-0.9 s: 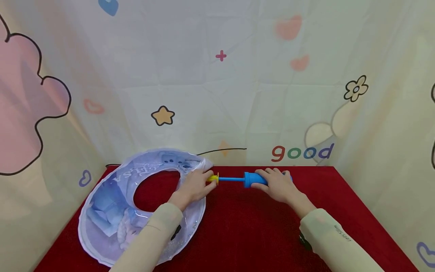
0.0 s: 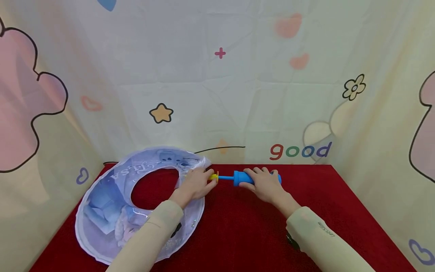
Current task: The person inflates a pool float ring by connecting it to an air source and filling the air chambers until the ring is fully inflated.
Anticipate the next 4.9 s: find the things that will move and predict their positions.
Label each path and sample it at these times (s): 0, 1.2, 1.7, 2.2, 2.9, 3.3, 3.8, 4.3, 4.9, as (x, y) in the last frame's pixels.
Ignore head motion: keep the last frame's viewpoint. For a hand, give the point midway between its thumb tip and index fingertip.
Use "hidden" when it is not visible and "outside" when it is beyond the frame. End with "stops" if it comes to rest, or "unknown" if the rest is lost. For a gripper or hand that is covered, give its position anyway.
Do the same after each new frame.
blue hand pump with yellow nozzle: (241, 178) (262, 178) (243, 177) (232, 176) (263, 179) (251, 178) (231, 177) (249, 177) (260, 176)
right hand: (243, 175) (264, 174) (245, 174) (235, 173) (264, 175) (253, 175) (234, 175) (252, 174) (260, 172)

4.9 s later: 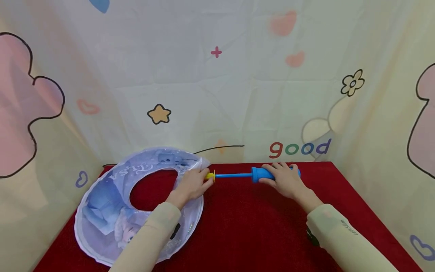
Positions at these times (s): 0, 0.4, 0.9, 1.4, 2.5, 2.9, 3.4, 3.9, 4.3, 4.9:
blue hand pump with yellow nozzle: (259, 175) (237, 175) (234, 177) (258, 175) (229, 174) (246, 177) (261, 175) (239, 175) (232, 176) (259, 176)
right hand: (259, 171) (239, 172) (237, 173) (259, 172) (233, 171) (249, 174) (262, 172) (241, 172) (236, 173) (260, 172)

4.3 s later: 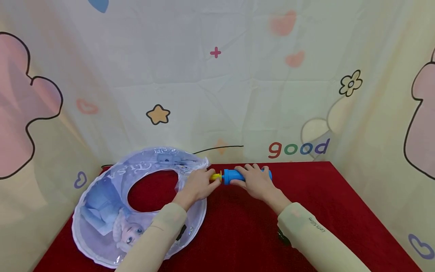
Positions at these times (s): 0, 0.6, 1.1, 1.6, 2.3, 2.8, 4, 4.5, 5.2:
blue hand pump with yellow nozzle: (231, 176) (258, 176) (249, 175) (230, 176) (258, 176) (249, 175) (258, 174) (244, 172) (240, 175)
left hand: (218, 177) (209, 178) (215, 176) (218, 176) (211, 178) (215, 177) (210, 176) (216, 174) (214, 176)
right hand: (235, 173) (259, 172) (250, 172) (233, 173) (259, 173) (250, 172) (260, 171) (246, 169) (243, 171)

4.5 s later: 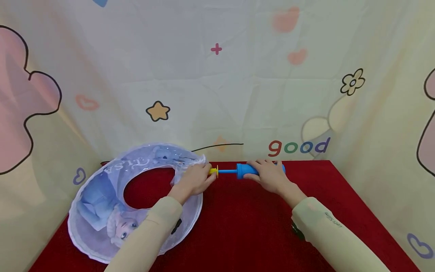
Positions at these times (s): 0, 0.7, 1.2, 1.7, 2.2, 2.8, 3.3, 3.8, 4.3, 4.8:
blue hand pump with yellow nozzle: (244, 171) (240, 173) (256, 173) (238, 173) (233, 175) (257, 174) (248, 175) (227, 176) (246, 177) (256, 175)
left hand: (215, 172) (213, 174) (207, 174) (216, 174) (214, 175) (206, 176) (211, 176) (216, 176) (208, 177) (207, 177)
right hand: (246, 167) (242, 170) (259, 170) (242, 172) (237, 172) (260, 171) (250, 172) (231, 173) (249, 174) (257, 171)

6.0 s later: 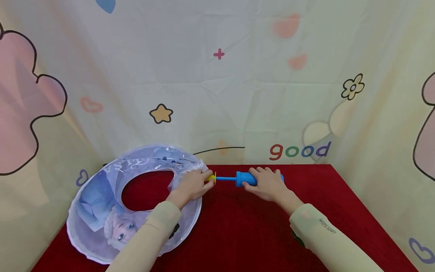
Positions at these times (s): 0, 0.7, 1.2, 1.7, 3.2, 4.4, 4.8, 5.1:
blue hand pump with yellow nozzle: (244, 178) (253, 178) (228, 178) (240, 179) (230, 177) (232, 180) (230, 179) (249, 178)
right hand: (247, 177) (255, 175) (232, 175) (244, 176) (235, 175) (235, 176) (234, 176) (252, 176)

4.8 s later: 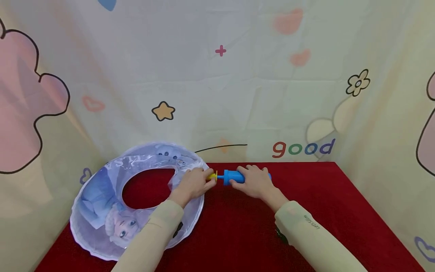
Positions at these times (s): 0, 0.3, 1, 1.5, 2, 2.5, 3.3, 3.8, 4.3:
blue hand pump with yellow nozzle: (232, 177) (251, 176) (245, 174) (229, 175) (259, 175) (250, 174) (242, 177) (265, 176) (240, 176)
right hand: (236, 174) (254, 174) (248, 172) (233, 172) (261, 172) (252, 172) (246, 174) (267, 173) (243, 174)

